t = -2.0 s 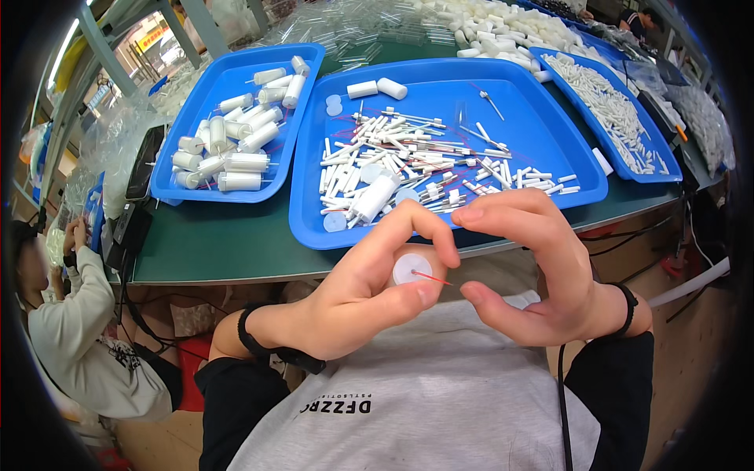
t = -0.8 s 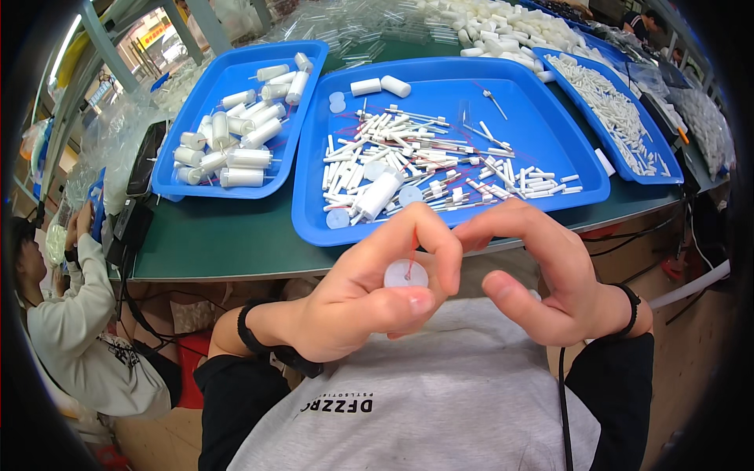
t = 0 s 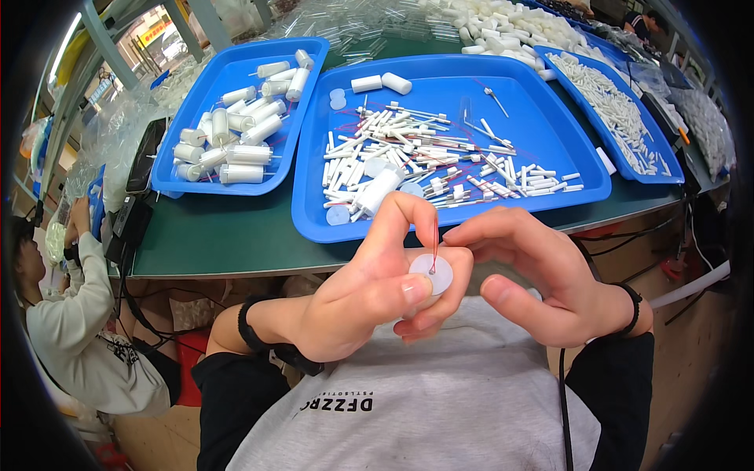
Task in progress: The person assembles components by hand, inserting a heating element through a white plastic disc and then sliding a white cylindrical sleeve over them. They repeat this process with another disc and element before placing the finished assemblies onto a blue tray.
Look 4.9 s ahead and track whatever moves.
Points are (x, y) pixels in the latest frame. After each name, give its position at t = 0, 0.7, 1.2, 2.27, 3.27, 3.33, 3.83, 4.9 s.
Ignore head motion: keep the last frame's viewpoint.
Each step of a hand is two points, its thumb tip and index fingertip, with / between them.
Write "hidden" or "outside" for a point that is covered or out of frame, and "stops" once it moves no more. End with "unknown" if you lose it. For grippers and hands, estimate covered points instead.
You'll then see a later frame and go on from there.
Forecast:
white capped cylinder assembly with red wires: (430, 276) (444, 330) (458, 305) (439, 331) (456, 299) (456, 302) (463, 301) (180, 134)
left hand: (437, 274)/(433, 240) (468, 357)/(476, 329) (462, 303)/(500, 280) (480, 360)/(454, 344) (478, 329)/(508, 280) (478, 331)/(505, 283) (479, 333)/(513, 256) (190, 150)/(194, 114)
right hand: (477, 292)/(459, 239) (449, 365)/(391, 271) (473, 270)/(411, 290) (447, 355)/(381, 278) (473, 291)/(388, 280) (478, 303)/(384, 273) (484, 300)/(396, 269) (691, 317)/(669, 306)

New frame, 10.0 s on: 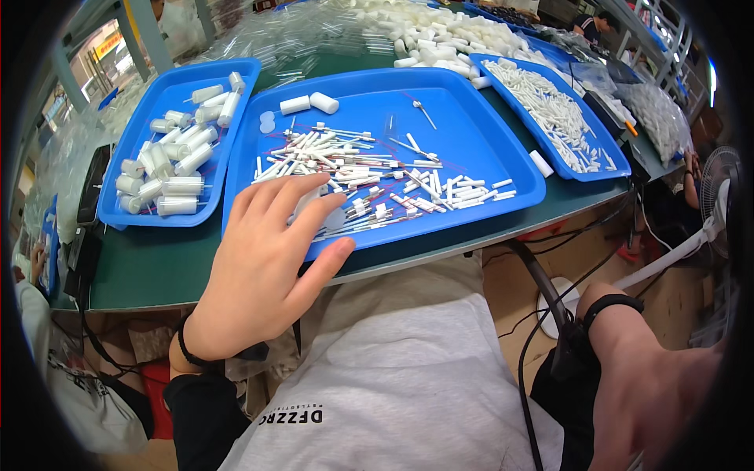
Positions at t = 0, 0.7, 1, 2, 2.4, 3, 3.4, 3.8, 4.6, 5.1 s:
white capped cylinder assembly with red wires: (307, 211) (307, 211) (307, 211) (307, 211) (308, 209) (312, 208) (359, 287) (364, 332) (398, 323) (394, 321)
left hand: (343, 244)/(343, 199) (346, 242)/(347, 197) (352, 237)/(334, 192) (309, 224)/(320, 170) (290, 225)/(325, 166) (312, 226)/(326, 156) (375, 349)/(270, 137) (384, 417)/(278, 163) (380, 376)/(390, 274) (385, 363)/(402, 292)

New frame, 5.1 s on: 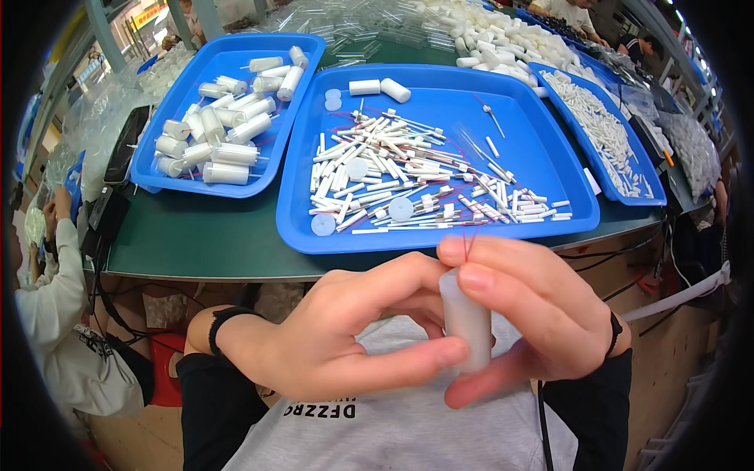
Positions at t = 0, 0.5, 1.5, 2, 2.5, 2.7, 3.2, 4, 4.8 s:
white capped cylinder assembly with red wires: (467, 318) (455, 319) (449, 302) (448, 278) (450, 287) (455, 285) (448, 289) (450, 244) (180, 100)
left hand: (450, 359)/(475, 289) (445, 359)/(477, 294) (456, 338)/(460, 295) (457, 313)/(453, 274) (455, 312)/(458, 282) (457, 318)/(465, 274) (437, 312)/(468, 263) (436, 295)/(430, 254) (174, 108)/(175, 84)
right hand: (447, 393)/(469, 271) (440, 393)/(495, 271) (434, 362)/(472, 271) (432, 330)/(477, 253) (434, 339)/(483, 251) (438, 337)/(488, 252) (437, 352)/(491, 244) (442, 320)/(497, 229) (449, 302)/(462, 239)

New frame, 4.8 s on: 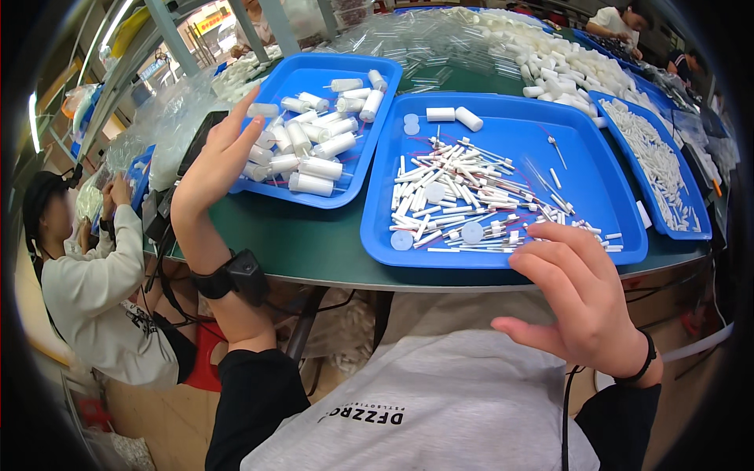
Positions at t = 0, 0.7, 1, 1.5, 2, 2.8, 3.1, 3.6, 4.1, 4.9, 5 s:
white capped cylinder assembly with red wires: (263, 112) (279, 119) stops
white slit cylindrical sleeve: (469, 119) (469, 119) (469, 119) (472, 120) (488, 79) (435, 50) (462, 60) (483, 66) (535, 108) (500, 105) (501, 107)
left hand: (258, 119)/(257, 97) (427, 194)/(423, 176) (440, 221)/(444, 198) (443, 231)/(452, 199) (472, 113)/(447, 51) (441, 59)/(432, 32) (471, 78)/(447, 25) (479, 90)/(441, 20) (495, 138)/(467, 45) (464, 116)/(454, 62) (469, 117)/(459, 64)
right hand: (504, 319)/(522, 262) (558, 240)/(568, 233) (584, 183)/(591, 180) (480, 139)/(472, 124) (511, 119)/(526, 99) (560, 229)/(566, 213) (568, 222)/(571, 210) (608, 128)/(617, 131) (647, 146)/(646, 143) (639, 165)/(642, 159) (639, 164)/(643, 159)

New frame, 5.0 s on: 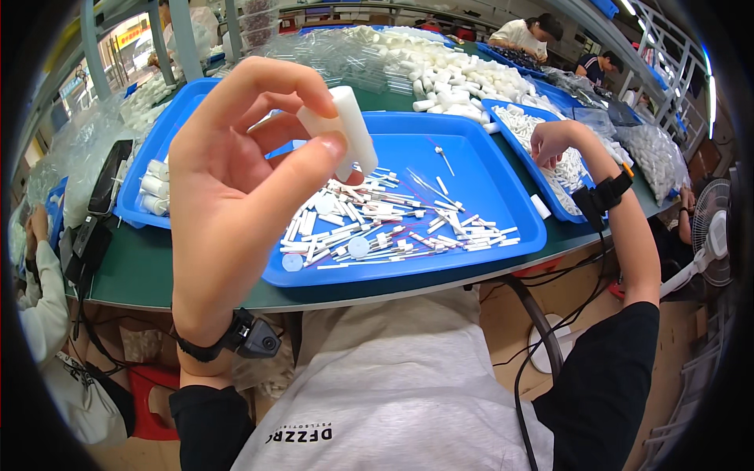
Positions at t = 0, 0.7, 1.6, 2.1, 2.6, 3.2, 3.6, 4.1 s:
white slit cylindrical sleeve: (342, 134) (359, 107) (425, 148) (446, 163) stops
metal heating element with white collar and red wires: hidden hidden hidden (333, 115) (325, 121) (319, 130) (301, 133) (303, 131)
left hand: (331, 142)/(325, 93) (338, 122)/(339, 91) (286, 93)/(300, 88) (304, 121)/(296, 94) (324, 138)/(311, 121) (315, 147)/(316, 129) (293, 144)/(287, 130) (300, 146)/(293, 117)
right hand: (536, 162)/(540, 157) (375, 155)/(394, 129) (331, 161)/(326, 159) (338, 114)/(328, 112) (339, 105)/(324, 107) (353, 90)/(342, 97) (346, 145)/(345, 151) (343, 205)/(331, 190)

